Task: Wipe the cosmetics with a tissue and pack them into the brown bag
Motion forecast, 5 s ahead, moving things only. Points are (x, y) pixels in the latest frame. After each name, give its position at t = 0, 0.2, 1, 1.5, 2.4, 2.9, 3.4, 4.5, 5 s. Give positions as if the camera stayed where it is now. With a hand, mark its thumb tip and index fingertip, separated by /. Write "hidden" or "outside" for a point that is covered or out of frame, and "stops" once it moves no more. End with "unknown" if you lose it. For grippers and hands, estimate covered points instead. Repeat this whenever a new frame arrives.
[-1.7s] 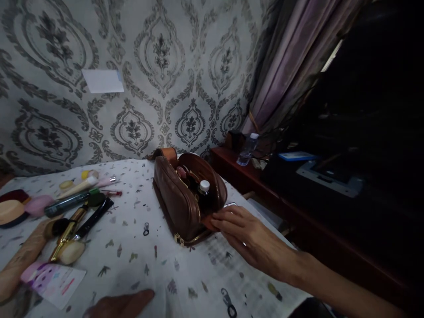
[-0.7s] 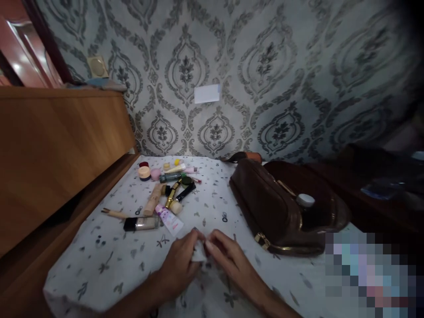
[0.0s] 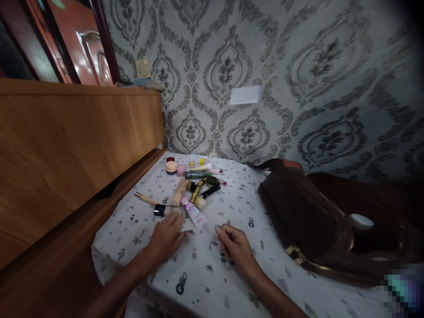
white tissue: (186, 227) (167, 213) (198, 233) (163, 207) (196, 219) (193, 207) (223, 226) (194, 225) (218, 220)
foundation bottle with black cap: (166, 211) (176, 212) (194, 221) (201, 229) (203, 234) (202, 233) (219, 235) (210, 230) (219, 235)
slim beige cosmetic tube: (146, 199) (146, 199) (146, 199) (144, 196) (178, 189) hidden hidden hidden hidden
black cosmetic tube: (211, 191) (211, 191) (211, 191) (211, 191) (211, 191) (221, 196) stops
left hand: (181, 228)/(184, 227) (165, 213)/(165, 207) (194, 235)/(197, 224) (162, 205)/(159, 203) (201, 206)/(205, 199) (209, 192)/(212, 186) (224, 230)/(226, 222) (188, 233)/(189, 226) (218, 225)/(213, 227)
right hand: (214, 225)/(222, 243) (213, 228)/(220, 246) (212, 239)/(212, 242) (211, 249)/(201, 234) (215, 248)/(205, 232) (215, 247)/(208, 227) (217, 241)/(220, 236) (218, 240)/(217, 232) (218, 240)/(217, 233)

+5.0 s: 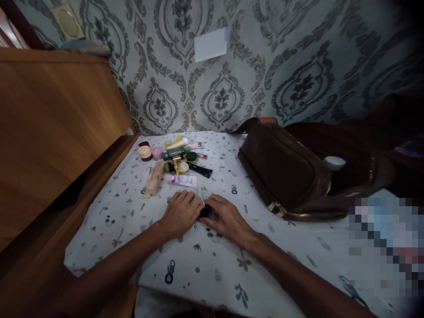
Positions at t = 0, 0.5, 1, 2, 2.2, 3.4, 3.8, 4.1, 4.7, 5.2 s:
white tissue: (200, 197) (181, 191) (193, 205) (174, 211) (175, 212) (180, 210) (192, 211) (182, 211) (193, 226) (209, 209)
foundation bottle with black cap: (205, 210) (195, 208) (199, 211) (197, 213) (197, 214) (199, 209) (203, 212) (198, 208) (206, 202) (212, 200)
left hand: (200, 203)/(196, 205) (181, 196)/(177, 203) (194, 210)/(191, 206) (184, 222)/(179, 215) (185, 224)/(180, 219) (181, 215)/(181, 211) (193, 216)/(192, 205) (185, 214)/(181, 214) (193, 201)/(193, 205) (205, 227)/(218, 207)
right hand: (203, 217)/(201, 211) (201, 217)/(200, 207) (200, 217)/(195, 208) (196, 220)/(194, 203) (196, 222)/(194, 208) (196, 218)/(199, 207) (194, 221)/(200, 213) (195, 220)/(197, 209) (203, 211)/(198, 198) (214, 194)/(207, 202)

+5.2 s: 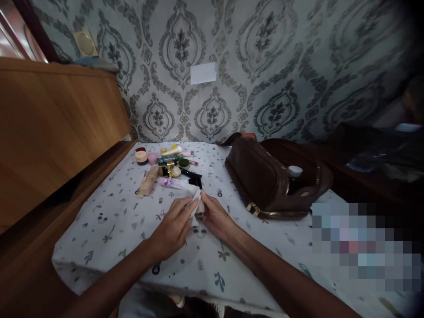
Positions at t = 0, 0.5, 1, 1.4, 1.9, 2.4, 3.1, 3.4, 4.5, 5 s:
white tissue: (195, 202) (186, 202) (185, 202) (172, 194) (189, 199) (207, 214) (189, 200) (188, 202) (194, 194) (202, 201)
foundation bottle with black cap: (199, 196) (196, 207) (196, 214) (186, 209) (197, 207) (199, 188) (199, 204) (198, 207) (200, 194) (196, 191)
left hand: (191, 218)/(202, 199) (184, 203)/(193, 187) (184, 181)/(183, 193) (170, 171)/(174, 183) (188, 192)/(194, 181) (204, 215)/(220, 204) (188, 187)/(194, 179) (189, 185)/(196, 182) (191, 191)/(201, 188) (196, 206)/(208, 205)
right hand: (201, 190)/(195, 198) (196, 192)/(191, 204) (192, 196)/(188, 215) (190, 202)/(181, 212) (197, 194)/(194, 206) (201, 191)/(198, 199) (202, 189)/(193, 195) (198, 195)/(191, 192) (200, 194)/(196, 193) (195, 214)/(192, 195)

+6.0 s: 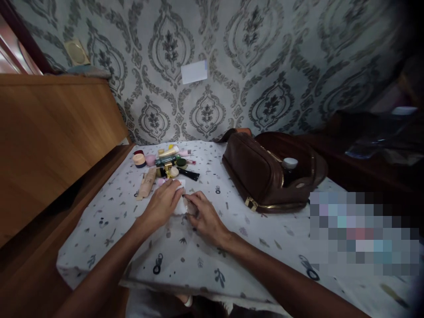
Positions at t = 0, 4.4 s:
right hand: (189, 215)/(179, 198) (304, 174)/(315, 169)

